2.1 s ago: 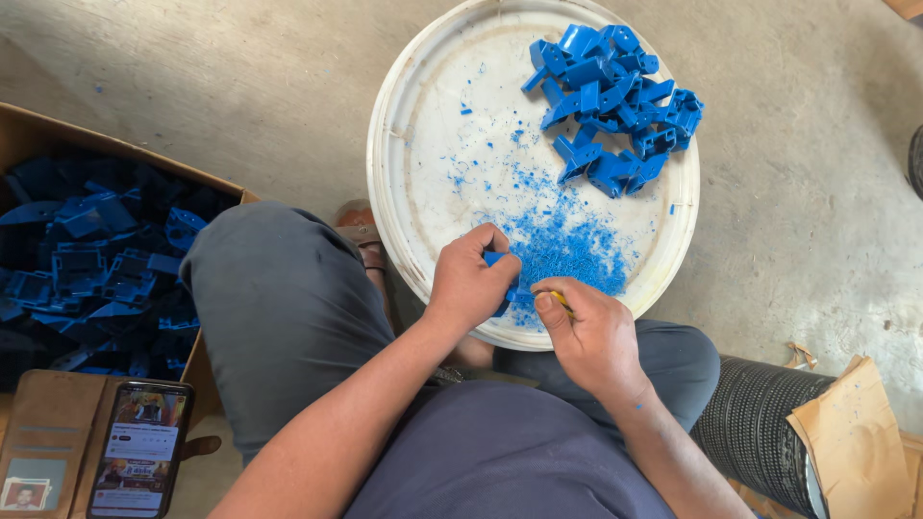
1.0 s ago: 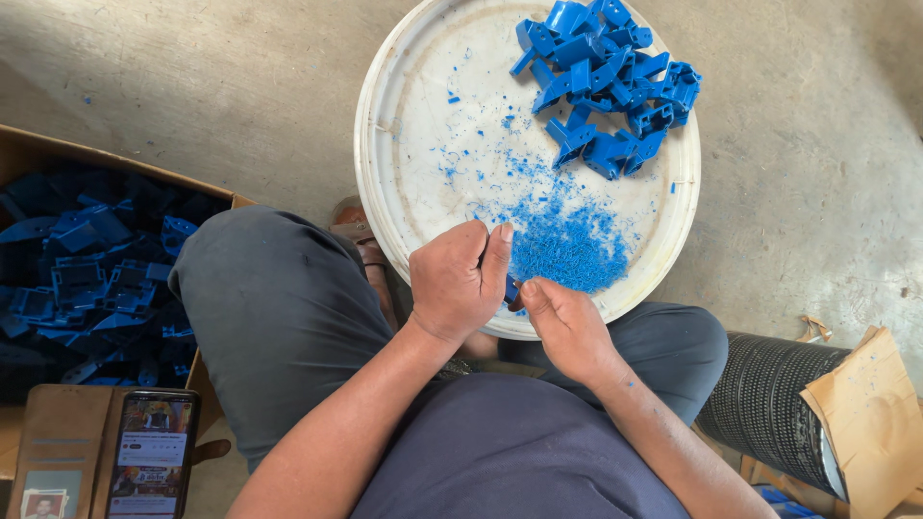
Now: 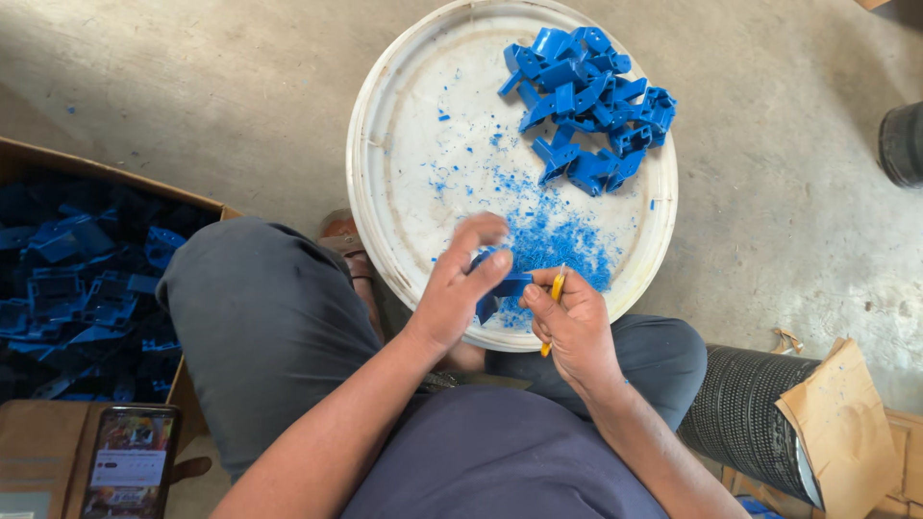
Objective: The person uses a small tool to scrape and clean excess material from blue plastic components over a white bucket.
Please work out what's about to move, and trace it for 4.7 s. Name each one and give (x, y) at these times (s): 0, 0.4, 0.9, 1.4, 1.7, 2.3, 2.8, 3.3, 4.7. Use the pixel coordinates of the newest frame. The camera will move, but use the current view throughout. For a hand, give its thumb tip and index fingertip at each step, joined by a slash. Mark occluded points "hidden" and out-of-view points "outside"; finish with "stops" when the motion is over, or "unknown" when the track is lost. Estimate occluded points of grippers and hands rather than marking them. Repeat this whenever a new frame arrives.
yellow utility knife: (554, 300) (556, 304) (539, 302) (634, 356) (688, 382) (563, 315) (556, 192) (571, 155) (601, 176)
blue plastic component: (498, 285) (494, 292) (498, 297) (498, 268) (498, 240) hidden hidden hidden hidden
blue plastic component: (555, 157) (555, 157) (555, 157) (555, 157) (555, 157) (555, 157) (555, 157) (590, 106) (632, 133)
left hand: (505, 256)/(501, 242) (484, 240)/(493, 254) (496, 232)/(496, 260) (618, 272)/(606, 279) (555, 218)/(518, 193) (480, 297)/(473, 257) (498, 253)/(485, 215) (490, 160)/(481, 155) (566, 168)/(577, 151)
right hand: (534, 293)/(531, 284) (522, 312)/(526, 284) (501, 317)/(548, 317) (608, 354)/(618, 350) (658, 371)/(666, 362) (557, 329)/(553, 297) (544, 208)/(540, 188) (566, 163)/(545, 131) (583, 174)/(587, 164)

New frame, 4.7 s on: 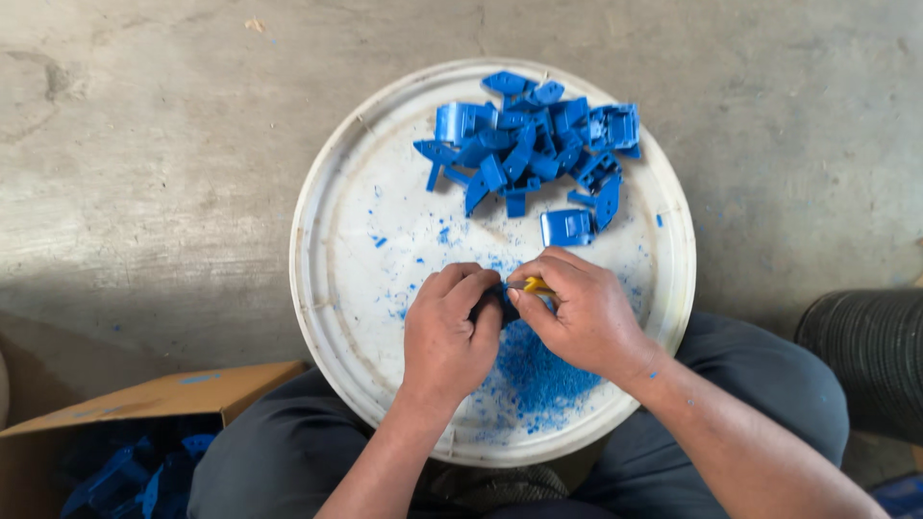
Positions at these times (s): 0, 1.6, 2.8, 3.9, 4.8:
yellow utility knife: (538, 287) (511, 321) (502, 340) (500, 342) (497, 360)
blue plastic component: (495, 300) (464, 343) (456, 367) stops
left hand: (490, 298)/(496, 276) (486, 270)/(493, 270) (477, 301)/(474, 294) stops
right hand: (516, 294)/(517, 280) (522, 335)/(513, 321) (465, 397)/(494, 341) (466, 398)/(495, 341) (461, 391)/(502, 361)

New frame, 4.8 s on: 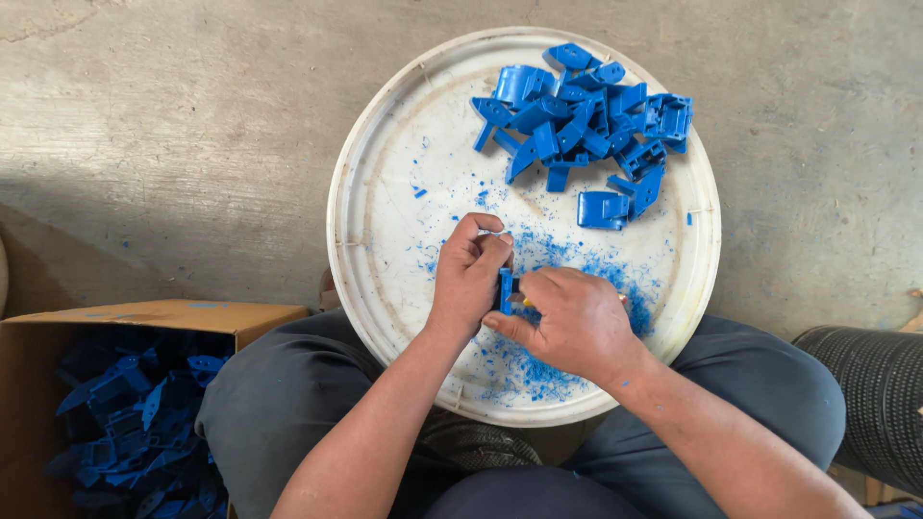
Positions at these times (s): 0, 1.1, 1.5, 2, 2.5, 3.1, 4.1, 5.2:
yellow utility knife: (529, 301) (530, 300) (530, 305) (559, 265) (551, 264) (547, 270) (541, 282) (545, 269)
blue plastic component: (509, 290) (510, 286) (509, 282) (516, 276) (515, 275) (518, 276) (521, 274) (511, 240)
left hand: (510, 239)/(506, 232) (511, 236)/(507, 228) (506, 232)/(500, 225) (502, 229)/(512, 263) (501, 230)/(506, 261) (506, 230)/(511, 265) (512, 224)/(510, 268) (513, 255)/(508, 251)
right hand: (489, 327)/(533, 303) (485, 323)/(538, 308) (490, 318)/(538, 310) (520, 292)/(546, 265) (506, 313)/(550, 266) (501, 320)/(548, 273) (502, 313)/(553, 293) (509, 281)/(552, 286)

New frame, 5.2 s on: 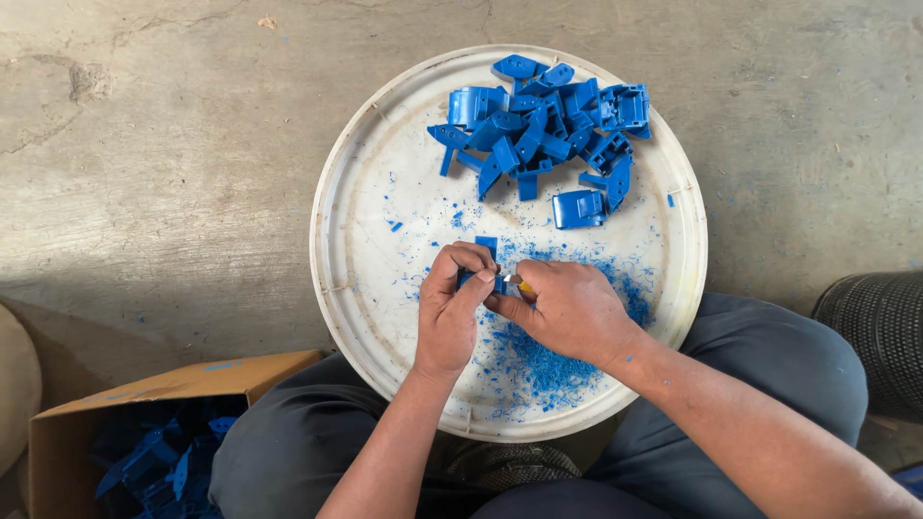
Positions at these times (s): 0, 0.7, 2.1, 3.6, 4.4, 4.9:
yellow utility knife: (525, 287) hidden (544, 302) (523, 295) (519, 317) (520, 309)
blue plastic component: (483, 265) (488, 299) (495, 300) (499, 300) (494, 289) (494, 293)
left hand: (488, 280)/(481, 277) (462, 246)/(475, 271) (479, 248)/(476, 287) (496, 251)/(498, 280) (485, 242)/(488, 276) (484, 242)/(488, 276)
right hand: (490, 305)/(535, 303) (519, 302)/(515, 309) (503, 315)/(507, 291) (490, 358)/(526, 298) (489, 341)/(527, 318) (487, 343)/(536, 319)

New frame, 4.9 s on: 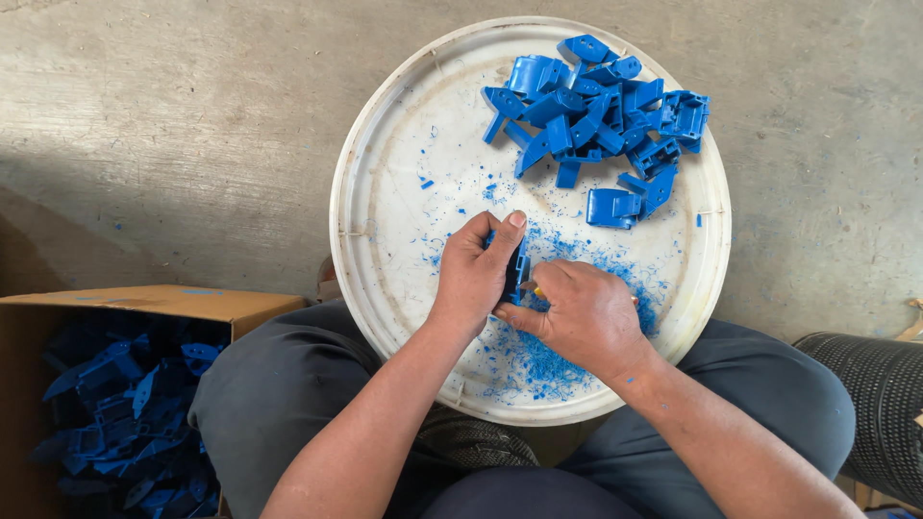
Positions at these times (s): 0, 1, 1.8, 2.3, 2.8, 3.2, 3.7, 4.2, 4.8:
yellow utility knife: (538, 290) (544, 287) (548, 281) (555, 266) (550, 267) (550, 289) (560, 268) (564, 274) (549, 285)
blue plastic component: (515, 268) (507, 256) (514, 248) (513, 255) (515, 255) (511, 255) (510, 251) (515, 259) (519, 269)
left hand: (517, 214)/(510, 251) (481, 201)/(490, 236) (479, 206)/(501, 233) (508, 211)/(502, 235) (513, 212)/(502, 238) (524, 213)/(503, 237) (510, 211)/(505, 223) (478, 199)/(512, 229) (492, 200)/(504, 254)
right hand: (498, 318)/(551, 302) (504, 302)/(548, 299) (512, 279)/(551, 301) (509, 301)/(545, 269) (509, 298)/(550, 271) (511, 300)/(562, 308) (530, 278)/(541, 275) (523, 308)/(550, 274) (512, 310)/(555, 289)

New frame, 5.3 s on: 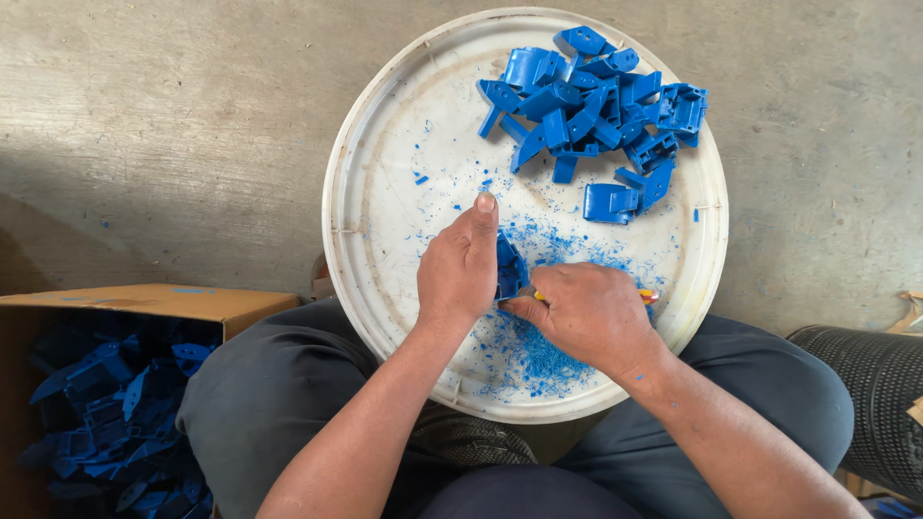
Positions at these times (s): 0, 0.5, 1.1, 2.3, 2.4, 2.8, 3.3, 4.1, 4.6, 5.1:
yellow utility knife: (542, 294) (548, 279) (566, 255) (549, 267) (551, 267) (550, 267) (549, 275) (558, 278) (555, 258) (552, 261)
left hand: (485, 202)/(492, 259) (470, 200)/(500, 228) (505, 221)/(509, 211) (513, 231)/(509, 238) (513, 232)/(509, 239) (513, 232)/(505, 243) (513, 234)/(503, 246) (500, 221)/(505, 228) (495, 218)/(502, 252) (496, 216)/(504, 252)
right hand: (506, 311)/(550, 304) (503, 311)/(539, 291) (537, 262)/(545, 265) (501, 328)/(545, 269) (500, 328)/(546, 269) (500, 327)/(545, 268) (500, 327)/(553, 285) (520, 290)/(545, 286) (510, 294)/(547, 265) (510, 291)/(544, 266)

